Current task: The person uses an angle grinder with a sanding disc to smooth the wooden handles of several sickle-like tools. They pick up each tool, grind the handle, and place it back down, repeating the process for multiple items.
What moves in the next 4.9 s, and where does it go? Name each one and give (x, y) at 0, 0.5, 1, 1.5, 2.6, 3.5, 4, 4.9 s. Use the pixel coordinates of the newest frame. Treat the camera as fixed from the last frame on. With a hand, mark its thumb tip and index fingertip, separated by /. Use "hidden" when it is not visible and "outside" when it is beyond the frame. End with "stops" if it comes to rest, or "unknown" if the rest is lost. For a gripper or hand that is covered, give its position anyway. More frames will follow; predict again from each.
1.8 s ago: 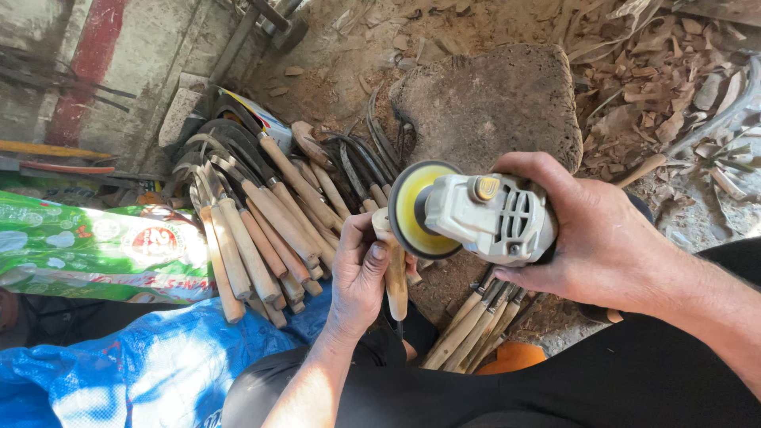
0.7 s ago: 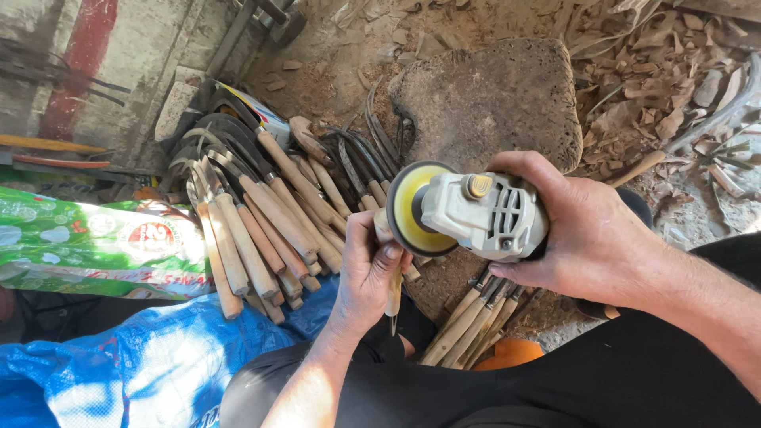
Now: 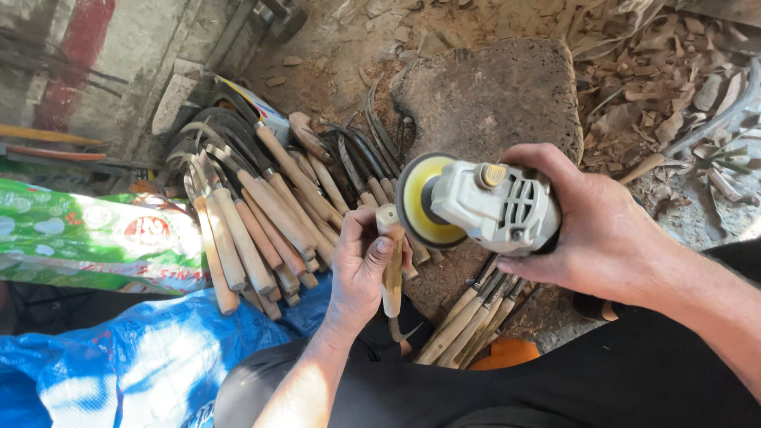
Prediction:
angle grinder with yellow sanding disc: (495, 209) (483, 218) (485, 210) (482, 212) (488, 224) (494, 213) (498, 213) (497, 206)
sickle with wooden handle: (392, 283) (392, 283) (389, 275) (389, 267) (401, 274) (403, 269) (403, 271) (400, 263)
left hand: (385, 244)/(390, 223) (376, 241)/(389, 219) (371, 236)/(394, 223) (391, 239)/(388, 217) (394, 249)/(392, 226) (387, 237)/(397, 219) (390, 231)/(396, 219) (384, 236)/(394, 217)

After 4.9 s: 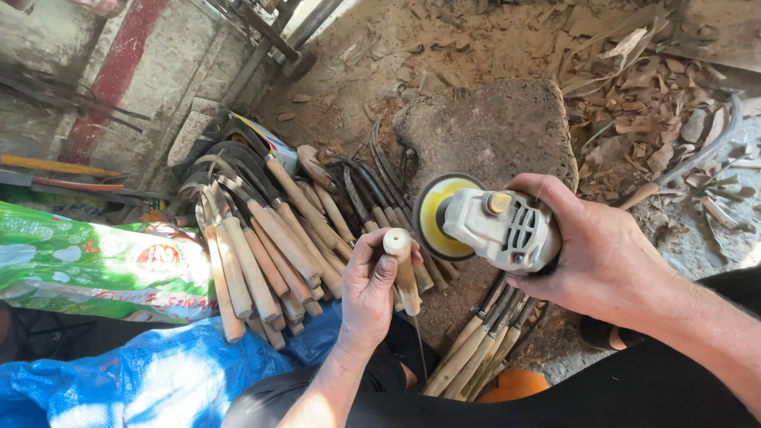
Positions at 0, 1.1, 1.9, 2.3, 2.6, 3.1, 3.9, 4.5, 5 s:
angle grinder with yellow sanding disc: (502, 231) (496, 236) (501, 230) (500, 223) (584, 172) (663, 165) (737, 217) (591, 249) (504, 301)
sickle with wooden handle: (407, 285) (407, 293) (411, 311) (414, 314) (395, 260) (348, 237) (430, 253) (351, 231) (305, 229)
left hand: (391, 259)/(401, 240) (379, 256)/(399, 242) (373, 255)/(396, 255) (362, 251)/(394, 235) (238, 264)/(277, 217) (269, 257)/(262, 246) (413, 277)/(437, 270) (329, 262)/(359, 202) (302, 263)/(315, 215)
right hand: (513, 286)/(512, 187) (513, 288)/(509, 193) (511, 284)/(508, 188) (505, 282)/(505, 188) (557, 246)/(607, 129) (601, 233)/(688, 113) outside/(704, 148) (573, 295)/(585, 195) (504, 359)/(503, 266)

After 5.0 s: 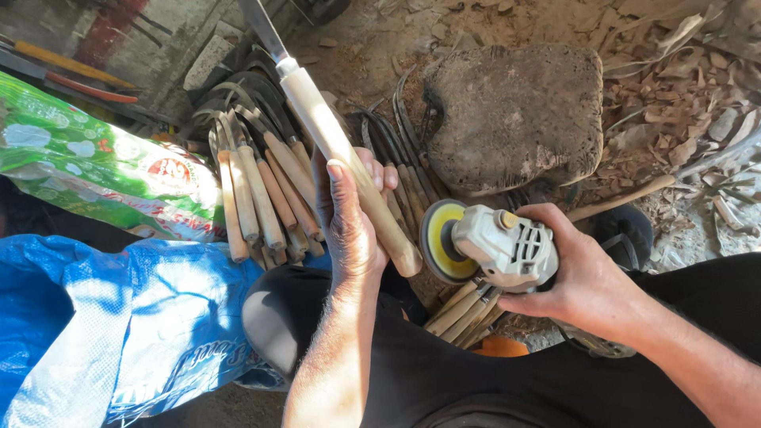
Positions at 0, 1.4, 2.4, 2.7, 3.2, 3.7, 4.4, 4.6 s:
angle grinder with yellow sanding disc: (508, 250) (521, 220) (531, 198) (530, 199) (525, 205) (524, 213) (521, 215) (520, 220)
sickle with wooden handle: (333, 143) (320, 115) (325, 118) (327, 117) (323, 122) (323, 128) (322, 124) (326, 129)
left hand: (328, 171)/(343, 135) (347, 144)/(337, 105) (348, 153)/(351, 113) (345, 153)/(362, 124) (336, 152)/(348, 117) (343, 158)/(336, 112) (324, 153)/(324, 109) (321, 152)/(326, 108)
right hand: (499, 300)/(511, 219) (509, 267)/(536, 182) (509, 249)/(546, 169) (509, 251)/(543, 170) (509, 253)/(542, 172) (506, 259)/(532, 172) (507, 262)/(532, 183) (506, 265)/(531, 182)

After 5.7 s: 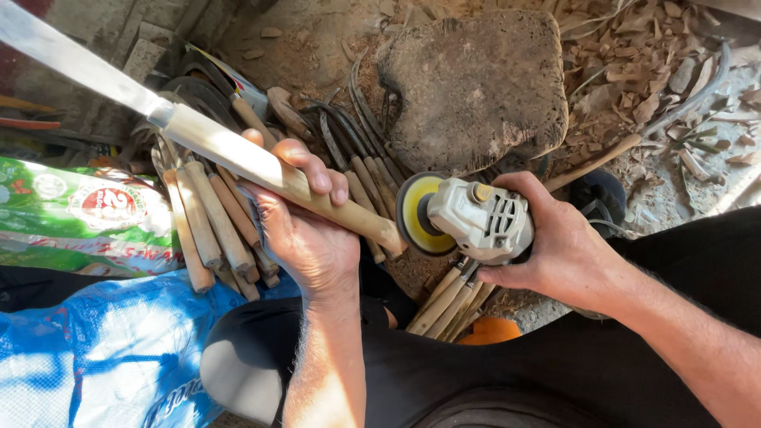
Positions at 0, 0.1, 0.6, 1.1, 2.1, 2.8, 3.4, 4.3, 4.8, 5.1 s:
angle grinder with yellow sanding disc: (482, 222) (480, 229) (542, 191) (546, 188) (622, 129) (692, 132) (659, 126) (585, 157) (563, 166) (571, 180)
sickle with wooden handle: (256, 164) (257, 157) (310, 161) (343, 168) (402, 206) (463, 302) (469, 300) (462, 332) stops
sickle with wooden handle: (360, 194) (360, 194) (360, 194) (360, 194) (360, 194) (360, 194) (360, 194) (325, 205) (237, 245) (222, 258)
left hand: (245, 188)/(256, 140) (248, 184)/(268, 138) (285, 181)/(301, 137) (321, 178)/(328, 140) (411, 208)/(407, 177) (456, 299)/(452, 281) (463, 300)/(462, 300) (364, 209)/(345, 212) (333, 176)/(336, 174) (327, 185)/(277, 149)
right hand: (477, 277)/(490, 187) (477, 282)/(484, 188) (510, 228)/(540, 147) (521, 229)/(544, 146) (576, 191)/(644, 87) (610, 176)/(690, 85) (579, 184)/(678, 88) (537, 210)/(606, 116) (516, 222)/(580, 127) (526, 235)/(590, 137)

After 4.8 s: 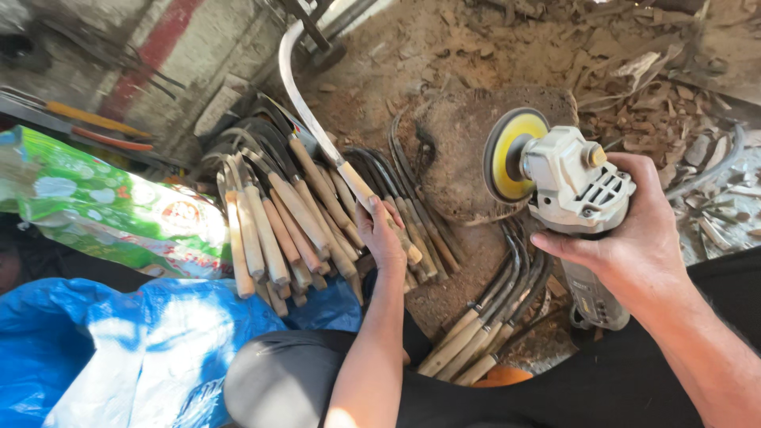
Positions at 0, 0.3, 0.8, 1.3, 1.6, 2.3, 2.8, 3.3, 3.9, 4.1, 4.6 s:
angle grinder with yellow sanding disc: (580, 196) (587, 207) (588, 207) (577, 221) (555, 230) (547, 214) (547, 215) (547, 213) (538, 216) stops
sickle with wooden handle: (360, 190) (343, 210) (365, 221) (432, 215) (517, 187) (467, 147) (450, 139) (443, 143) (497, 119) (539, 110) (549, 117)
left hand: (375, 196)/(377, 195) (379, 194)/(342, 163) (350, 206)/(345, 153) (386, 214)/(376, 171) (422, 224)/(400, 176) (408, 193)/(400, 153) (393, 191)/(389, 158) (407, 202)/(376, 167) (428, 207)/(416, 171) (437, 214)/(426, 180) (434, 219)/(429, 184)
right hand: (537, 241)/(596, 165) (545, 252)/(604, 173) (549, 254)/(610, 180) (541, 274)/(585, 190) (532, 289)/(562, 196) (522, 271)/(556, 186) (524, 268)/(561, 191) (528, 267)/(559, 194) (513, 269)/(545, 188) stops

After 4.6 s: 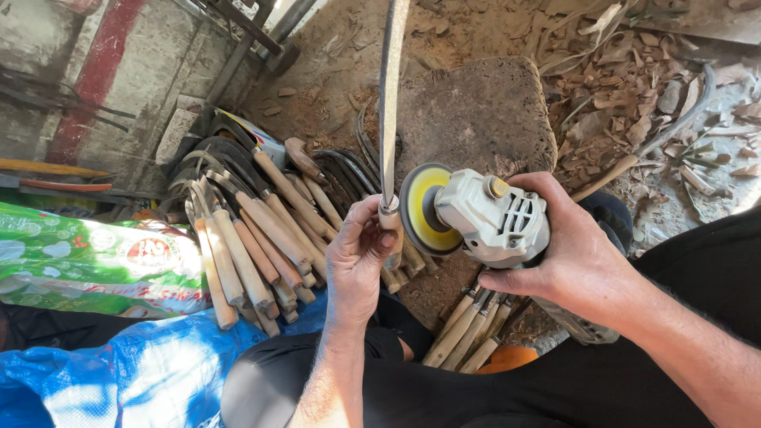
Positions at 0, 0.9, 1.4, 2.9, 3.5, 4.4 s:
sickle with wooden handle: (390, 219) (391, 227) (395, 221) (395, 228) (397, 232) (390, 223)
left hand: (397, 237)/(384, 201) (409, 247)/(388, 205) (399, 238)/(392, 207) (394, 244)/(385, 209) (402, 257)/(404, 217) (407, 239)/(390, 209)

